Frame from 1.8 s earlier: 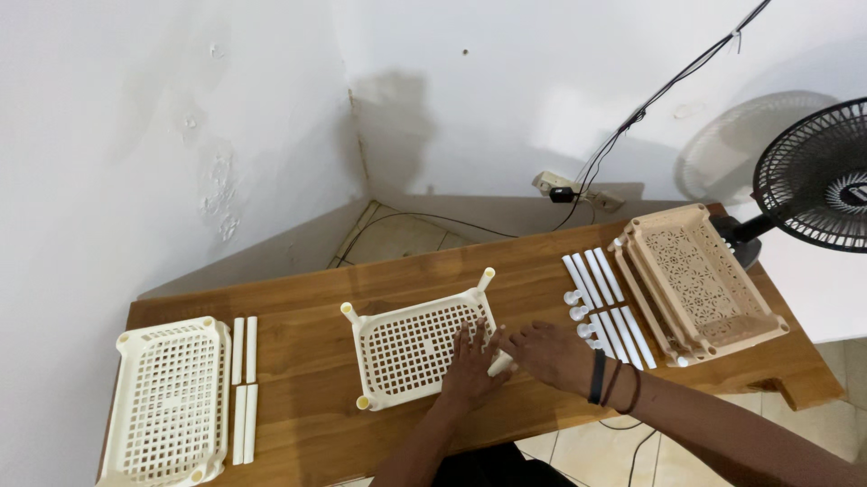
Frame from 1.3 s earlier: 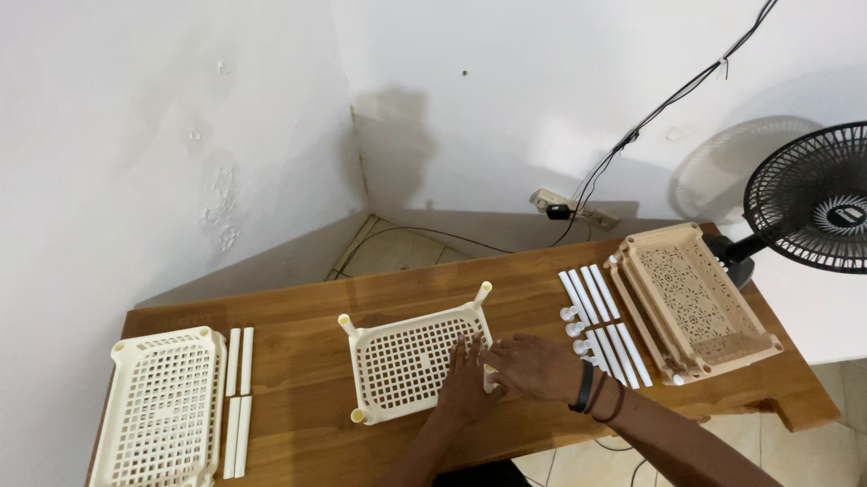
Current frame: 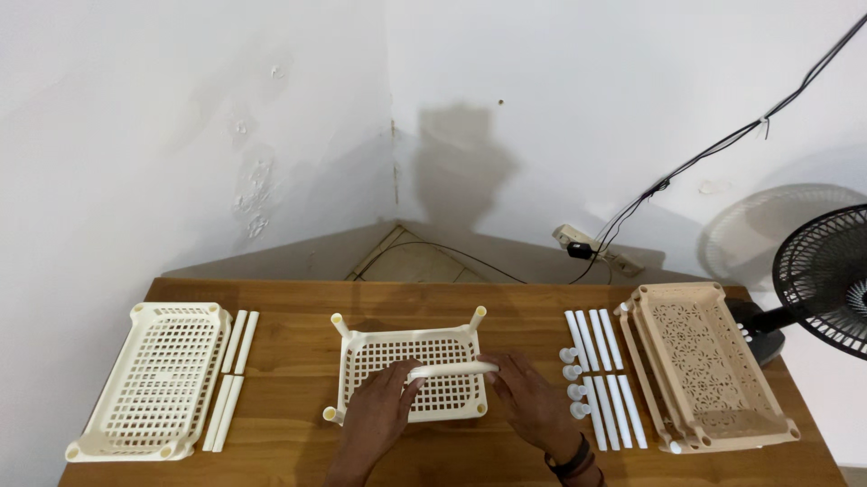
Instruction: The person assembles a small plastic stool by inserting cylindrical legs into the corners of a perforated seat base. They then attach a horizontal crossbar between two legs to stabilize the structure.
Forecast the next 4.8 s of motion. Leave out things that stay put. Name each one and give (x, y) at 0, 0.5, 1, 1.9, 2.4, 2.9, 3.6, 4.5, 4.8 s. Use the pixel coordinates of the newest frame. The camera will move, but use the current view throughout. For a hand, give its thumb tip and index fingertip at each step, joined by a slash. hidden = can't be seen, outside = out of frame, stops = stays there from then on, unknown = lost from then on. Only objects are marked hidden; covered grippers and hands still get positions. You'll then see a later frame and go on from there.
cream cylindrical plastic leg: (454, 369) (430, 363) (409, 357) (408, 353) (411, 356) (409, 355) (409, 349) stops
left hand: (419, 380)/(414, 365) (394, 376)/(389, 358) (365, 366)/(369, 350) (355, 364)/(366, 337) (356, 366)/(367, 347) (357, 364)/(368, 348) (372, 374)/(397, 361) (391, 384)/(411, 378) (394, 383)/(412, 375)
right hand: (492, 379)/(484, 356) (466, 372)/(460, 351) (453, 366)/(450, 346) (459, 365)/(455, 344) (461, 366)/(458, 342) (457, 367)/(454, 345) (436, 328)/(423, 316) (415, 300)/(400, 294) (414, 299)/(400, 293)

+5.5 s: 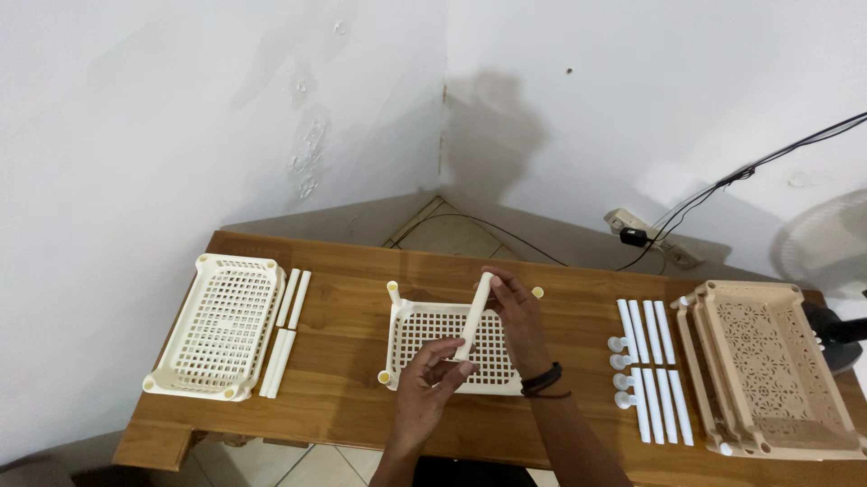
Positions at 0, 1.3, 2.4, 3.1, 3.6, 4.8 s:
cream cylindrical plastic leg: (474, 317) (484, 312) (469, 298) (469, 295) (465, 294) (472, 303)
left hand: (466, 365)/(461, 343) (475, 326)/(482, 304) (435, 303)/(429, 282) (437, 300)/(429, 280) (433, 300)/(427, 281) (442, 308)/(435, 295)
right hand: (495, 281)/(483, 273) (496, 322)/(496, 303) (512, 308)/(508, 293) (509, 308)/(506, 294) (506, 303)/(502, 291) (515, 311)/(506, 303)

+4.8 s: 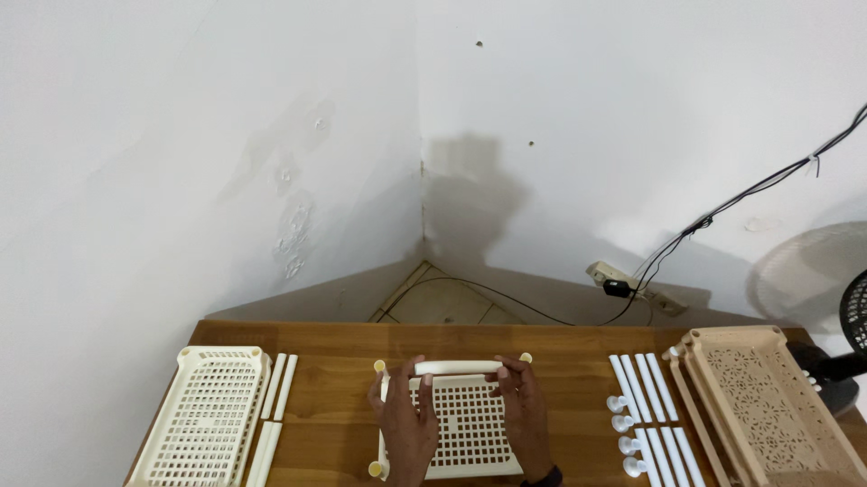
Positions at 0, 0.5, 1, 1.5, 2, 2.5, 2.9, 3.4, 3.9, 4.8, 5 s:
cream cylindrical plastic leg: (458, 367) (460, 367) (446, 366) (449, 371) (460, 374) (467, 374) (468, 371) (468, 366) (480, 394) (466, 391) (455, 390)
left hand: (428, 376)/(420, 362) (430, 376)/(422, 361) (411, 372)/(406, 358) (417, 372)/(408, 371) (427, 364)/(432, 357) (456, 339)/(467, 340) (461, 332)/(475, 343) (469, 353)/(469, 339) (499, 457)/(497, 423) (487, 448)/(485, 422) (479, 449)/(474, 422)
right hand: (502, 372)/(493, 362) (503, 370)/(494, 363) (487, 375)/(487, 359) (494, 375)/(487, 370) (500, 391)/(494, 384) (478, 414)/(472, 413) (474, 413)/(459, 410) (478, 398)/(459, 393) (477, 352)/(457, 353) (462, 342)/(449, 340) (449, 341)/(436, 339)

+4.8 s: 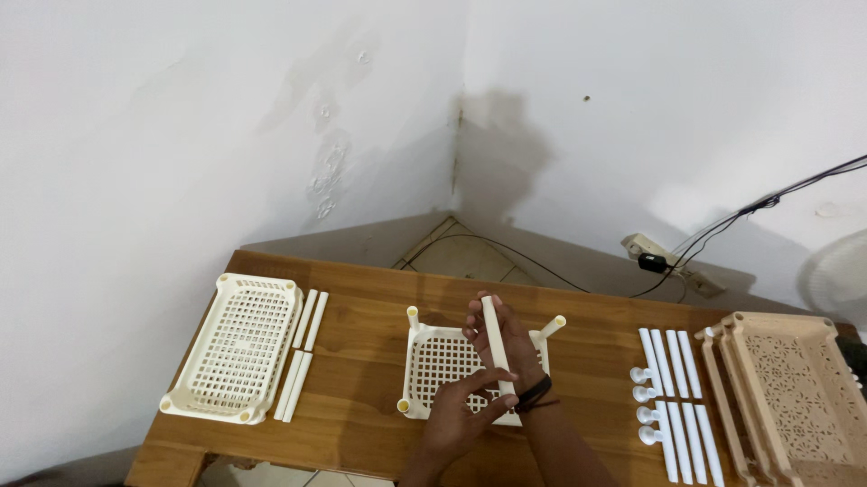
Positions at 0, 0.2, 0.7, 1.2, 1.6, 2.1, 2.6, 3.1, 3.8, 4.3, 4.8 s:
cream cylindrical plastic leg: (497, 346) (486, 345) (421, 338) (365, 344) (348, 343) (399, 319) (452, 316) (497, 319) (532, 323) (528, 330) (482, 315)
left hand: (516, 401)/(515, 377) (508, 400)/(504, 376) (445, 387)/(441, 363) (387, 389)/(366, 375) (341, 389)/(326, 381) (362, 341)/(353, 326) (414, 318)/(410, 300) (459, 322)/(456, 301) (497, 329)/(488, 307) (495, 336)/(486, 315) (444, 317)/(440, 297)
right hand: (496, 300)/(482, 297) (482, 298)/(469, 295) (414, 292)/(400, 292) (367, 296)/(347, 295) (372, 306)/(360, 295) (443, 310)/(437, 296) (499, 323)/(497, 315) (542, 334)/(539, 315) (581, 336)/(574, 317) (576, 340)/(567, 320) (528, 326)/(523, 308)

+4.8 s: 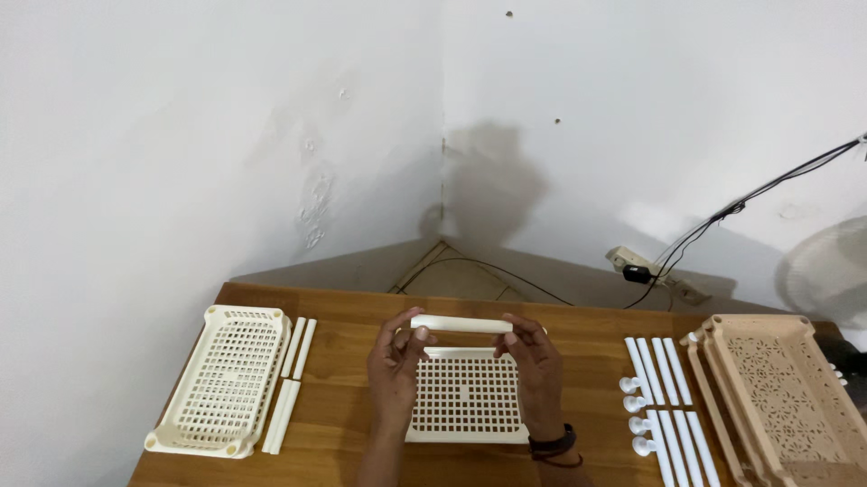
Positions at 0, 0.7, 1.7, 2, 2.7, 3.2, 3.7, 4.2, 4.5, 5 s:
cream cylindrical plastic leg: (462, 325) (330, 305) (255, 302) (259, 304) (270, 315) (278, 318) (303, 321) (311, 323) stops
left hand: (424, 329)/(420, 309) (325, 314)/(327, 297) (271, 293)/(281, 276) (281, 286)/(291, 270) (300, 289)/(312, 280) (317, 294)/(323, 287) (341, 301)/(336, 293) (341, 298)/(342, 299) stops
right hand: (508, 333)/(503, 316) (408, 317)/(409, 302) (336, 336)/(342, 324) (322, 343)/(330, 339) (317, 348)/(325, 352) (309, 335)/(319, 331) (323, 333)/(340, 325) (330, 335)/(347, 327) stops

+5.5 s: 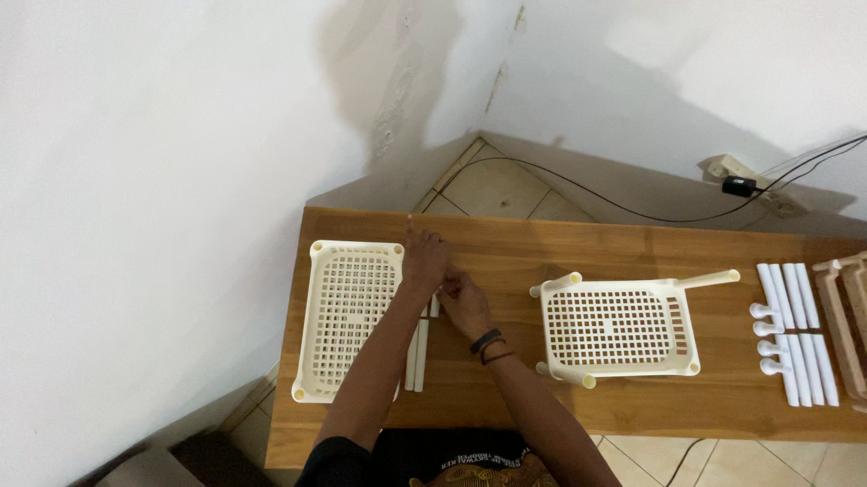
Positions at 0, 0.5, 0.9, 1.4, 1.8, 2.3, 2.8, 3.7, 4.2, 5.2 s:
left hand: (437, 260)/(437, 256) (433, 256)/(436, 251) (443, 253)/(438, 249) (425, 258)/(422, 253) (411, 275)/(408, 264) (418, 280)/(412, 269) (428, 282)/(424, 273) (437, 292)/(429, 273) (460, 315)/(448, 283) (558, 337)/(542, 300)
right hand: (438, 292)/(449, 277) (433, 294)/(444, 277) (436, 291)/(445, 277) (434, 304)/(443, 289) (433, 329)/(449, 296) (428, 335)/(448, 297) (426, 336)/(444, 299) (440, 328)/(456, 293) (470, 329)/(494, 282) (561, 344)/(586, 295)

